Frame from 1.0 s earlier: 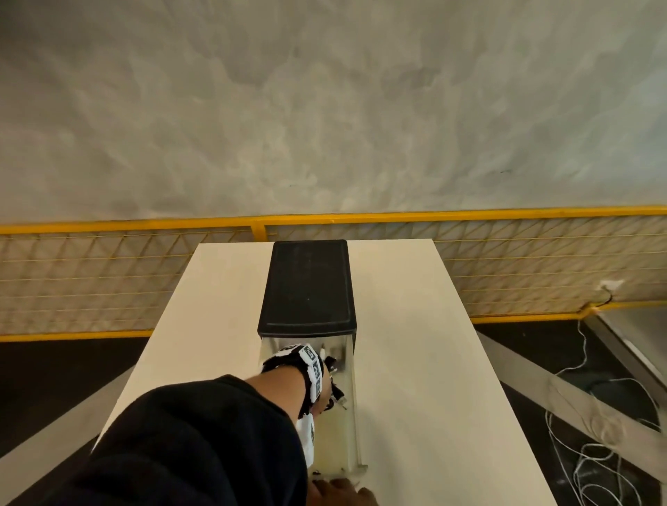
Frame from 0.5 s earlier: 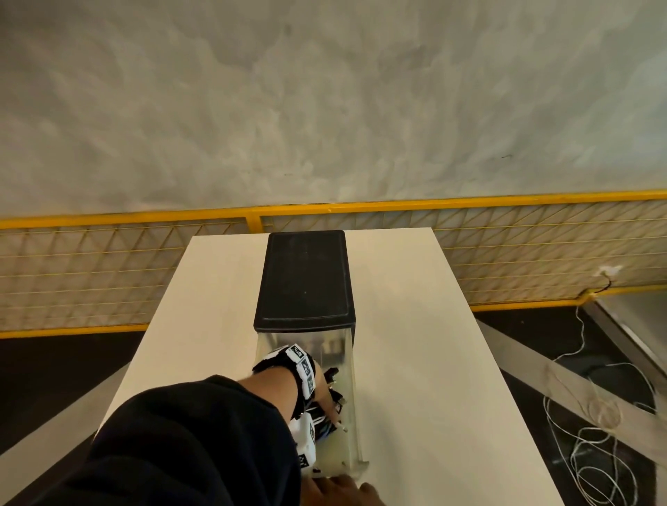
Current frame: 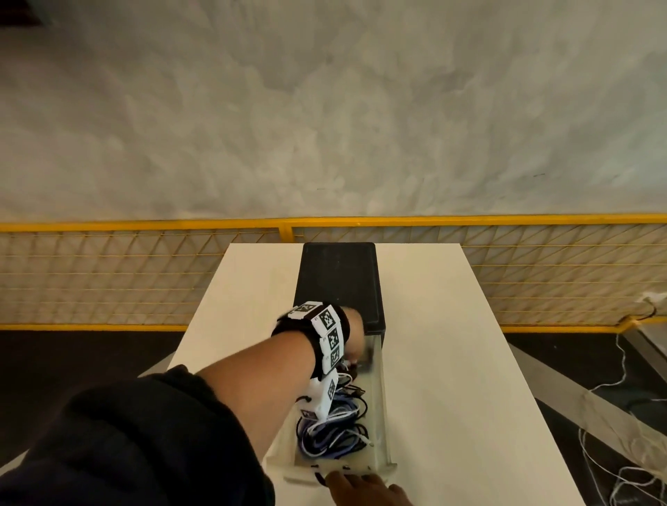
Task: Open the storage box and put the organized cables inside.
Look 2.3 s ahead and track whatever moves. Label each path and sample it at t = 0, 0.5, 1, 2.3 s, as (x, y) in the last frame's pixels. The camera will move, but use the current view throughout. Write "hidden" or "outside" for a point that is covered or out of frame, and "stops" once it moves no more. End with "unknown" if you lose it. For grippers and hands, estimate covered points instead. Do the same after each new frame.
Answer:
translucent plastic drawer: hidden hidden (352, 351) (335, 356)

